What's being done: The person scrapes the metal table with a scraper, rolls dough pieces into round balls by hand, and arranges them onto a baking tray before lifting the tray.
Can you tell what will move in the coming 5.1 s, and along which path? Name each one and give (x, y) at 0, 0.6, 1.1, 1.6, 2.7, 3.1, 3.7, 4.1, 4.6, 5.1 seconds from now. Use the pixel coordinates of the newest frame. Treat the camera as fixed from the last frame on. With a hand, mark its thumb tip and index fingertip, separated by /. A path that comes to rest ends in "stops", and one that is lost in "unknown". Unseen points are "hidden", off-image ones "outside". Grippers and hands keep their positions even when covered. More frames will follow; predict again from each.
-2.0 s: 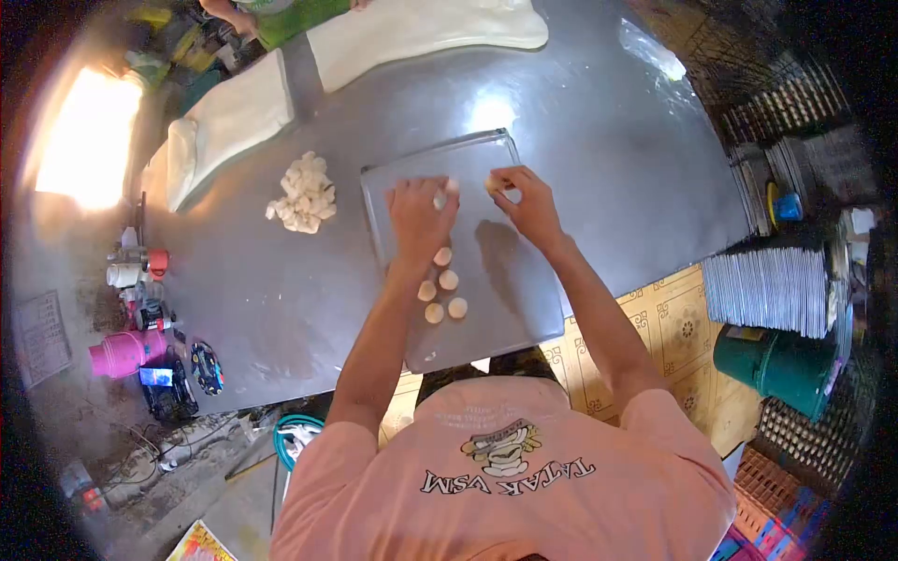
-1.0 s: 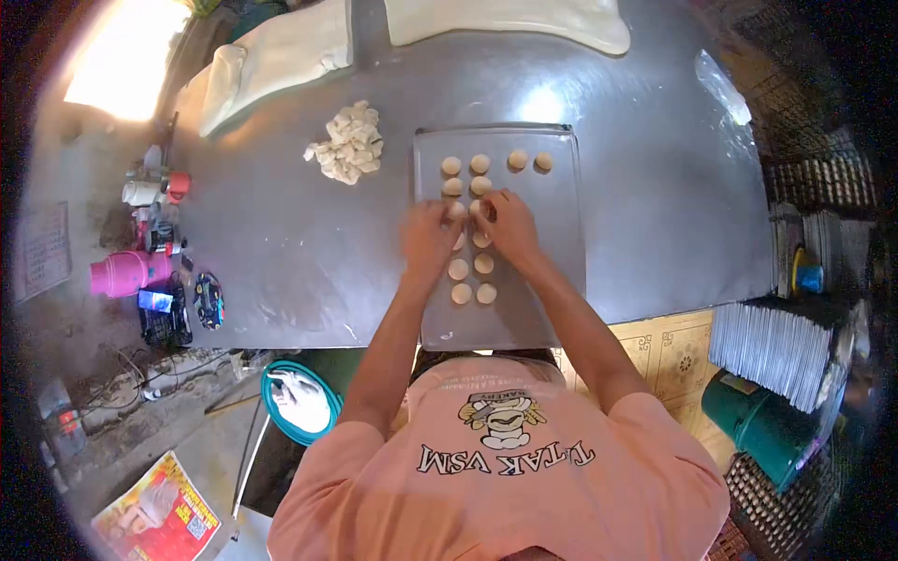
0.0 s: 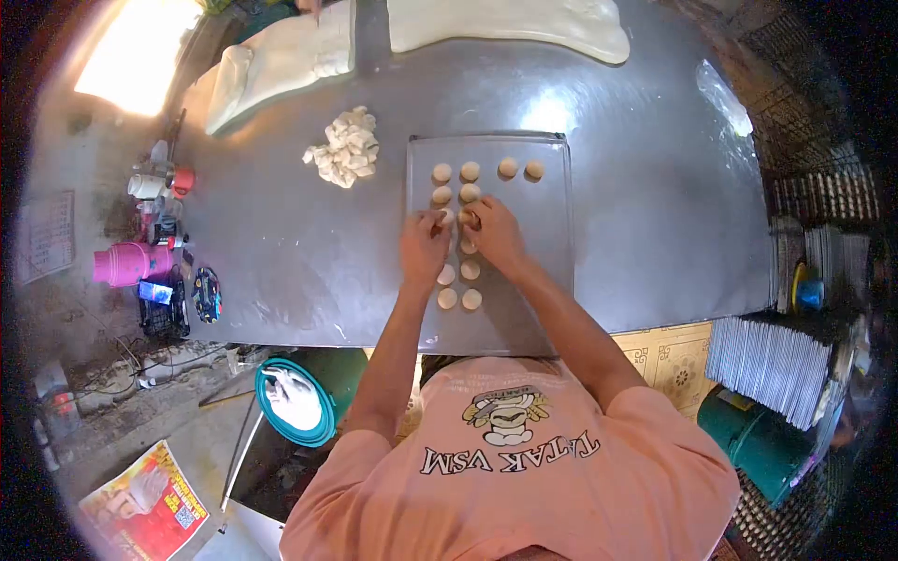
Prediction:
round dough ball: hidden hidden (344, 188) (357, 260) hidden hidden hidden (356, 248) (512, 191) (510, 195)
round dough ball: hidden hidden hidden (346, 174) hidden hidden hidden (396, 255) (536, 195) (537, 198)
left hand: (451, 223)/(444, 212) (448, 293)/(440, 288) (350, 188)/(350, 198) (348, 264)/(346, 251) (318, 283)/(309, 270) (323, 294)/(319, 284) (320, 273)/(308, 260) (360, 257)/(357, 244) (512, 201)/(509, 183) (208, 276)/(191, 285)
right hand: (471, 225)/(474, 210) (477, 305)/(485, 287) (457, 298)/(460, 280) (341, 175)/(348, 168) (359, 273)/(355, 263) (361, 270)/(362, 261) (331, 267)/(333, 262) (402, 263)/(404, 250) (537, 200)/(542, 185) (462, 233)/(470, 218)

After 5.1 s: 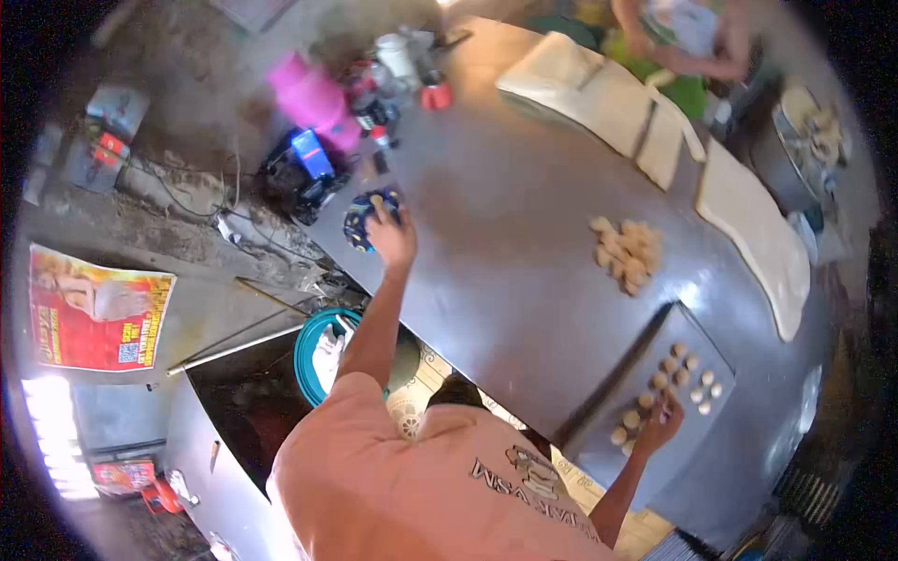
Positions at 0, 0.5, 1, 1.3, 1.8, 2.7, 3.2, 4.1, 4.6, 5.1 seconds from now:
left hand: (412, 213)/(383, 200) (335, 166)/(314, 162) (344, 170)/(323, 165) (441, 203)/(424, 179) (542, 273)/(530, 246) (357, 134)/(350, 134) (613, 258)/(604, 251) (520, 275)/(522, 268) (496, 285)/(498, 277) (483, 306)/(483, 299)
right hand: (664, 401)/(674, 395) (612, 361)/(623, 357) (604, 369)/(615, 365) (576, 379)/(585, 375) (612, 421)/(616, 417) (560, 392)/(565, 391) (582, 354)/(589, 349) (573, 315)/(580, 310) (564, 337)/(568, 331) (561, 356)/(567, 350)

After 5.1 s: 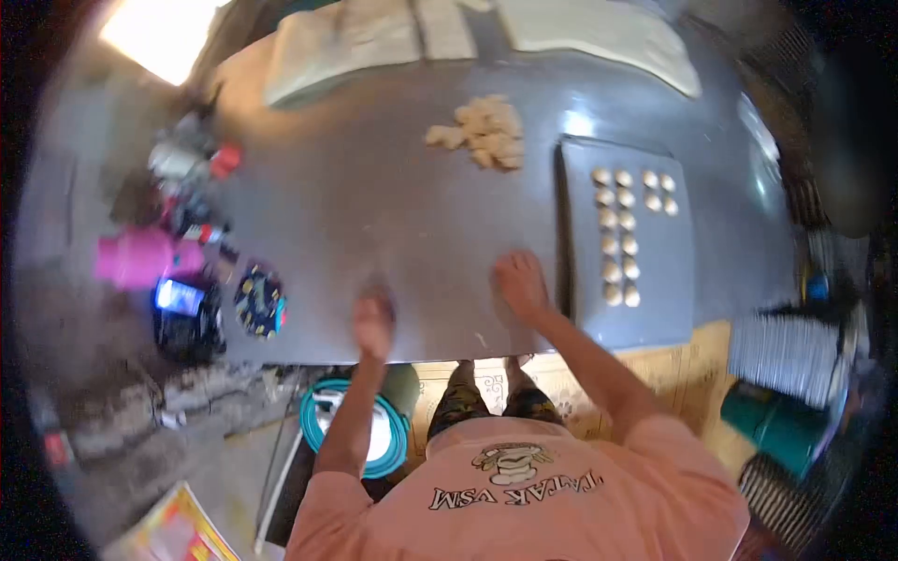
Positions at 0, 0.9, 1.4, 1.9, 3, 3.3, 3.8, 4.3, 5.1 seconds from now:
round dough ball: hidden hidden (420, 289) (645, 233) (654, 225) stops
round dough ball: hidden hidden (512, 297) (675, 244) (668, 230) stops
left hand: (396, 292)/(391, 286) (420, 325)/(417, 316) (428, 303)/(424, 295) (648, 241)/(647, 228) (228, 288)/(207, 303) (215, 273)/(210, 275) (201, 265)/(193, 273) (181, 283)/(160, 297) (202, 292)/(180, 300)
right hand: (495, 274)/(496, 265) (496, 301)/(493, 294) (500, 293)/(500, 287) (675, 252)/(682, 241) (540, 267)/(544, 259) (516, 270)/(521, 265) (514, 282)/(516, 276) (522, 296)/(523, 290) (507, 301)/(510, 294)

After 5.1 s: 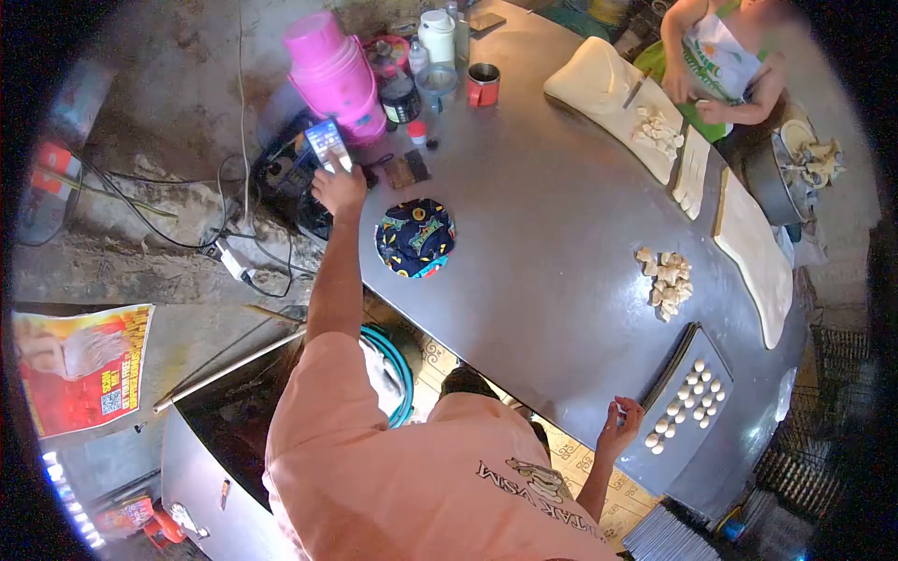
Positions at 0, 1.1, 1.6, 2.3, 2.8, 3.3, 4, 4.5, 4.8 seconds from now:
round dough ball: hidden hidden hidden hidden hidden hidden hidden (620, 237) (595, 253)
left hand: (358, 167)/(329, 151) (376, 171)/(369, 173) (383, 163)/(355, 157) (384, 163)/(352, 157) (362, 143)/(321, 145) (346, 152)/(320, 142) (475, 210)/(464, 184) (630, 244)/(620, 237) (605, 258)/(599, 249)
right hand: (616, 403)/(620, 400) (610, 404)/(615, 401) (607, 408)/(612, 405) (607, 407)/(611, 402) (607, 407)/(612, 403) (607, 404)/(611, 400) (585, 397)/(600, 386) (577, 387)/(595, 372) (644, 319)/(648, 309)

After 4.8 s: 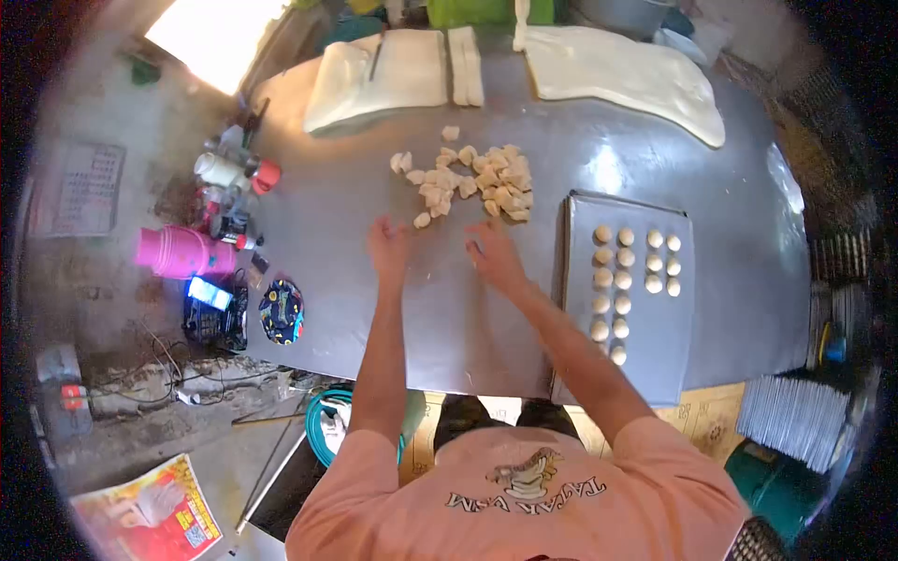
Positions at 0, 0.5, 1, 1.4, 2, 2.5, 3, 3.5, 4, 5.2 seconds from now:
round dough ball: (394, 226) hidden hidden hidden hidden (499, 295) (653, 309) stops
round dough ball: hidden (434, 212) hidden hidden hidden (550, 323) (666, 317) stops
round dough ball: hidden hidden hidden hidden hidden hidden hidden (476, 210) (401, 292) hidden
left hand: (405, 222)/(398, 218) (439, 290)/(437, 284) (395, 283)/(398, 278) (401, 312)/(397, 310) (439, 329)/(432, 322) (509, 311)/(505, 299) (652, 300)/(652, 289) (494, 216)/(485, 216) (419, 294)/(416, 287) (427, 308)/(427, 300)
right hand: (475, 245)/(474, 232) (438, 212)/(443, 200) (499, 289)/(505, 281) (498, 320)/(499, 304) (478, 335)/(480, 327) (547, 336)/(551, 322) (667, 322)/(672, 310) (640, 305)/(642, 294) (517, 240)/(524, 239) (460, 318)/(459, 309)

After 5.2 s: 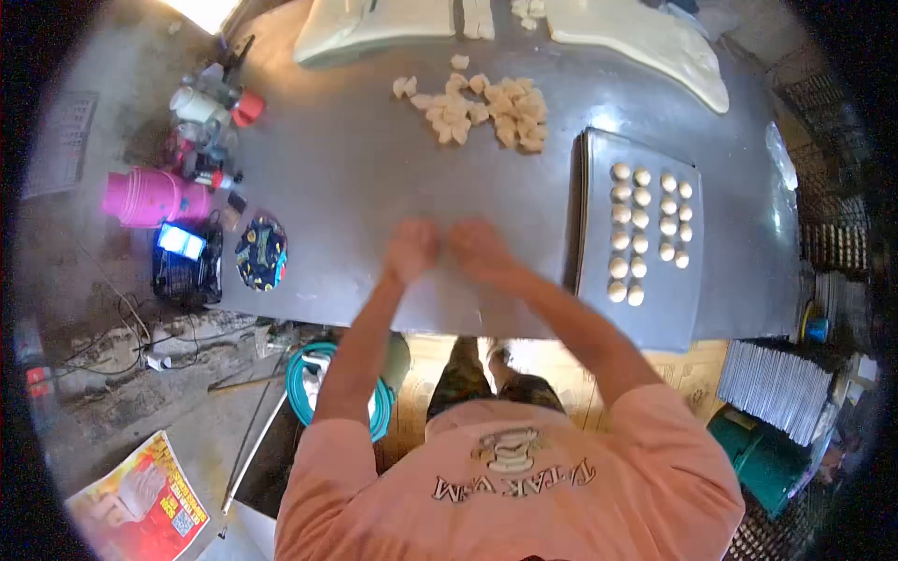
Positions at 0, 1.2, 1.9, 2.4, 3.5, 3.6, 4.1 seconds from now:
round dough ball: hidden (441, 248) (665, 274) stops
round dough ball: hidden (513, 270) (682, 282) stops
left hand: (430, 241)/(431, 231) (454, 264)/(450, 243) (720, 239)/(729, 197) unknown
right hand: (466, 252)/(466, 242) (519, 278)/(523, 268) (753, 273)/(755, 243) (662, 208)/(636, 147) (700, 331)/(701, 320) (662, 352)/(662, 347) (593, 433)/(590, 435)

